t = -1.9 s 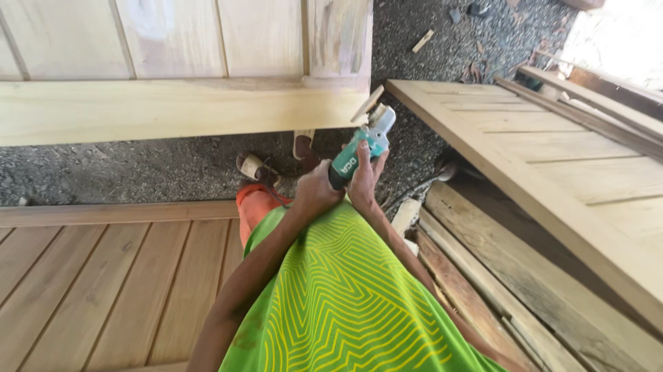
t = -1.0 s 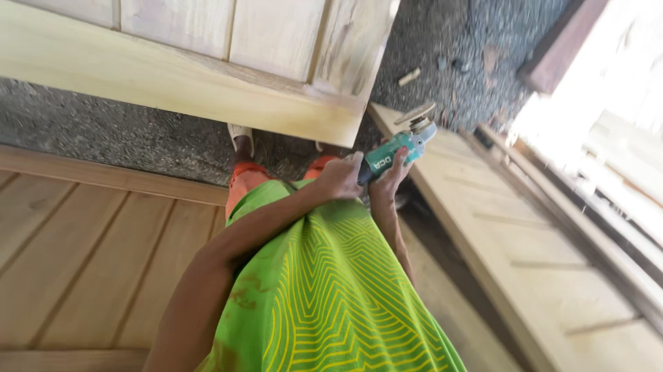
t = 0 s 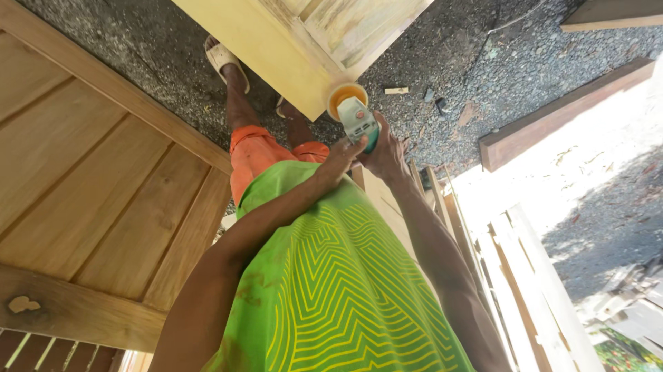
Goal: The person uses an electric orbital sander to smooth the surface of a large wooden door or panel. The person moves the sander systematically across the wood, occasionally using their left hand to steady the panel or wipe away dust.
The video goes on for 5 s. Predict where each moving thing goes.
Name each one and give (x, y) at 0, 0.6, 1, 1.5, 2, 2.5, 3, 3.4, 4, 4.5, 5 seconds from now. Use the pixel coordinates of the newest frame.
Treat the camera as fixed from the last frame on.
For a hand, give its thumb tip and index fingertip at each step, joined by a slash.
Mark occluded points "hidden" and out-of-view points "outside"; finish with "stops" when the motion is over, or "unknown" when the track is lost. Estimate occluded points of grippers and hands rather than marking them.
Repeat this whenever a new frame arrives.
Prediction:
teal and grey electric sander with orange disc: (358, 125) (380, 82) (361, 95) (373, 79) (393, 57) (338, 86) (368, 49) (324, 72) (299, 56) (346, 67) (314, 66)
left hand: (363, 138)/(368, 137) (390, 96)/(389, 101) (370, 109)/(369, 111) (382, 95)/(384, 96) (402, 73)/(398, 86) (346, 101)/(347, 103) (377, 64)/(373, 82) (329, 87)/(335, 89) (304, 75)/(313, 82) (351, 84)/(340, 96) (320, 82)/(324, 82)
right hand: (353, 153)/(380, 112) (372, 101)/(400, 70) (354, 113)/(381, 82) (368, 99)/(393, 71) (388, 76)/(415, 46) (336, 113)/(360, 76) (357, 70)/(389, 45) (316, 100)/(346, 65) (294, 88)/(320, 53) (329, 85)/(362, 69) (308, 87)/(336, 59)

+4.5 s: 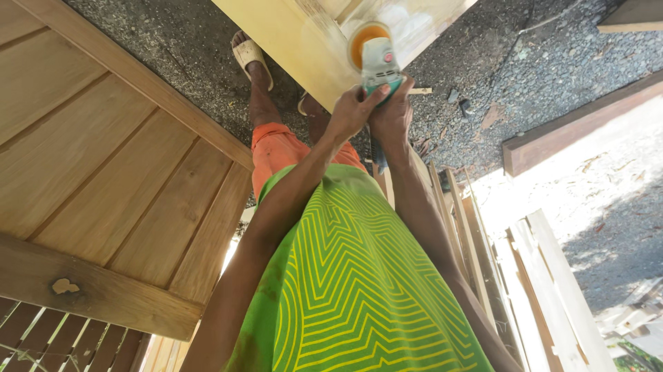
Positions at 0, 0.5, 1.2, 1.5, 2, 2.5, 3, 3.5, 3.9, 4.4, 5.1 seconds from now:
teal and grey electric sander with orange disc: (380, 73) (349, 71) (433, 14) (392, 57) (383, 65) (365, 90) (430, 53) (383, 99) (410, 79) (439, 60) (319, 74)
left hand: (385, 90)/(371, 100) (355, 87)/(356, 87) (440, 34)/(419, 59) (397, 77)/(391, 88) (392, 81)/(386, 96) (371, 107)/(373, 109) (440, 72)/(429, 89) (392, 116)/(389, 115) (417, 99)/(410, 107) (445, 80)/(422, 90) (319, 92)/(319, 99)
right hand: (363, 90)/(397, 75) (341, 92)/(372, 65) (414, 37)/(464, 14) (377, 83)/(415, 62) (377, 98)/(407, 64) (360, 122)/(387, 86) (420, 75)/(451, 57) (378, 122)/(404, 100) (405, 105)/(432, 88) (421, 78)/(458, 71) (299, 94)/(343, 81)

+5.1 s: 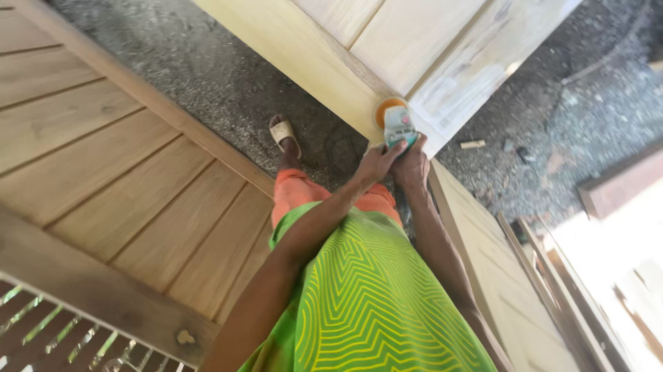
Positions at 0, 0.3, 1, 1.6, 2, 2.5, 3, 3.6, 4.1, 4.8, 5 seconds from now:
teal and grey electric sander with orange disc: (399, 131) (352, 97) (390, 57) (384, 41) (361, 23) (395, 54) (414, 69) (372, 36) (397, 59) (381, 34) (358, 14)
left hand: (401, 144)/(397, 151) (353, 114)/(354, 120) (386, 71)/(376, 85) (384, 54)/(367, 69) (360, 37)/(351, 51) (395, 66)/(379, 79) (416, 82)/(395, 93) (372, 48)/(365, 62) (394, 76)/(382, 86) (381, 43)/(367, 58) (357, 25)/(347, 41)
right hand: (385, 148)/(417, 134) (343, 115)/(380, 99) (370, 70)/(411, 61) (368, 55)/(407, 45) (345, 40)/(384, 29) (380, 63)/(415, 58) (396, 79)/(433, 72) (360, 52)/(393, 45) (384, 70)/(415, 66) (363, 49)/(403, 40) (340, 31)/(378, 15)

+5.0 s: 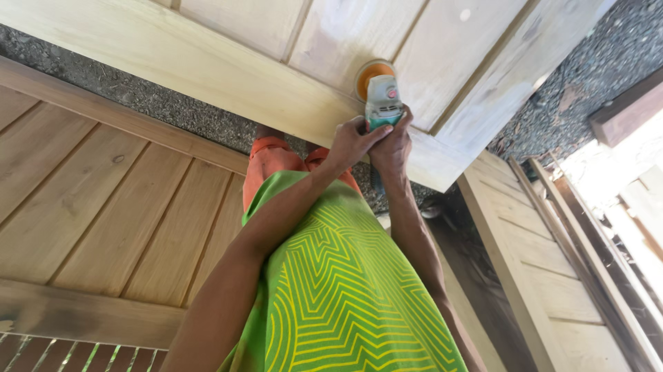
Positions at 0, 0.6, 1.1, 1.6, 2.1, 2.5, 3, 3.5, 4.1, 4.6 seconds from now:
teal and grey electric sander with orange disc: (383, 106) (311, 68) (339, 63) (332, 61) (308, 60) (339, 81) (389, 100) (352, 86) (359, 73) (340, 65)
left hand: (388, 129)/(375, 129) (320, 90)/(322, 94) (348, 87)/(342, 97) (341, 85)/(339, 92) (319, 83)/(322, 84) (350, 105)/(346, 107) (398, 127)/(389, 126) (365, 108)/(362, 107) (370, 92)/(365, 96) (355, 82)/(359, 85)
right hand: (367, 123)/(403, 103) (309, 92)/(336, 57) (330, 85)/(363, 54) (326, 82)/(352, 50) (303, 87)/(330, 47) (334, 103)/(361, 73) (377, 125)/(412, 97) (349, 110)/(376, 76) (354, 90)/(382, 61) (348, 81)/(366, 48)

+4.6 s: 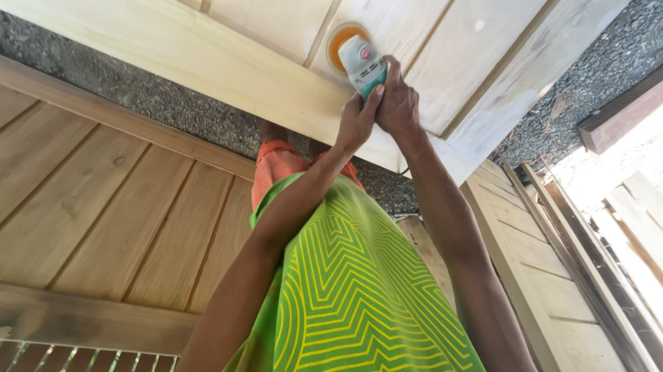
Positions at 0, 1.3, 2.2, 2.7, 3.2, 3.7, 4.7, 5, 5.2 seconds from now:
teal and grey electric sander with orange disc: (365, 69) (393, 78) (400, 108) (406, 113) (313, 52) (234, 12) (323, 53) (265, 26) outside
left hand: (382, 86)/(382, 90) (400, 99)/(389, 106) (409, 128)/(399, 129) (412, 132)/(400, 134) (322, 73)/(326, 77) (242, 35)/(260, 46) (328, 79)/(327, 84) (274, 47)/(284, 58) (222, 23)/(241, 38)
right hand: (371, 86)/(391, 54) (387, 96)/(413, 71) (393, 126)/(423, 104) (392, 129)/(426, 107) (309, 75)/(336, 42) (236, 38)/outside (312, 80)/(346, 49) (265, 49)/(289, 10) (224, 29)/outside

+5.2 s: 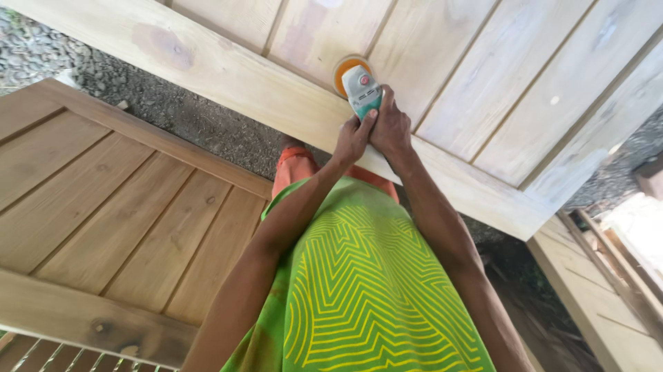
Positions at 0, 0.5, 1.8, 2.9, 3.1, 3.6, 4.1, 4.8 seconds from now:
teal and grey electric sander with orange disc: (364, 94) (313, 57) (279, 40) (368, 50) (377, 24) (312, 52) (315, 18) outside
left hand: (374, 114)/(375, 120) (321, 77)/(329, 84) (288, 56)/(300, 67) (373, 66)/(370, 85) (381, 42)/(376, 67) (321, 63)/(332, 77) (326, 32)/(338, 51) outside/(361, 29)
right hand: (369, 115)/(385, 88) (314, 81)/(332, 48) (287, 66)/(299, 26) (358, 70)/(388, 40) (369, 44)/(395, 17) (319, 72)/(332, 35) (322, 39)/(336, 2) (349, 2)/outside

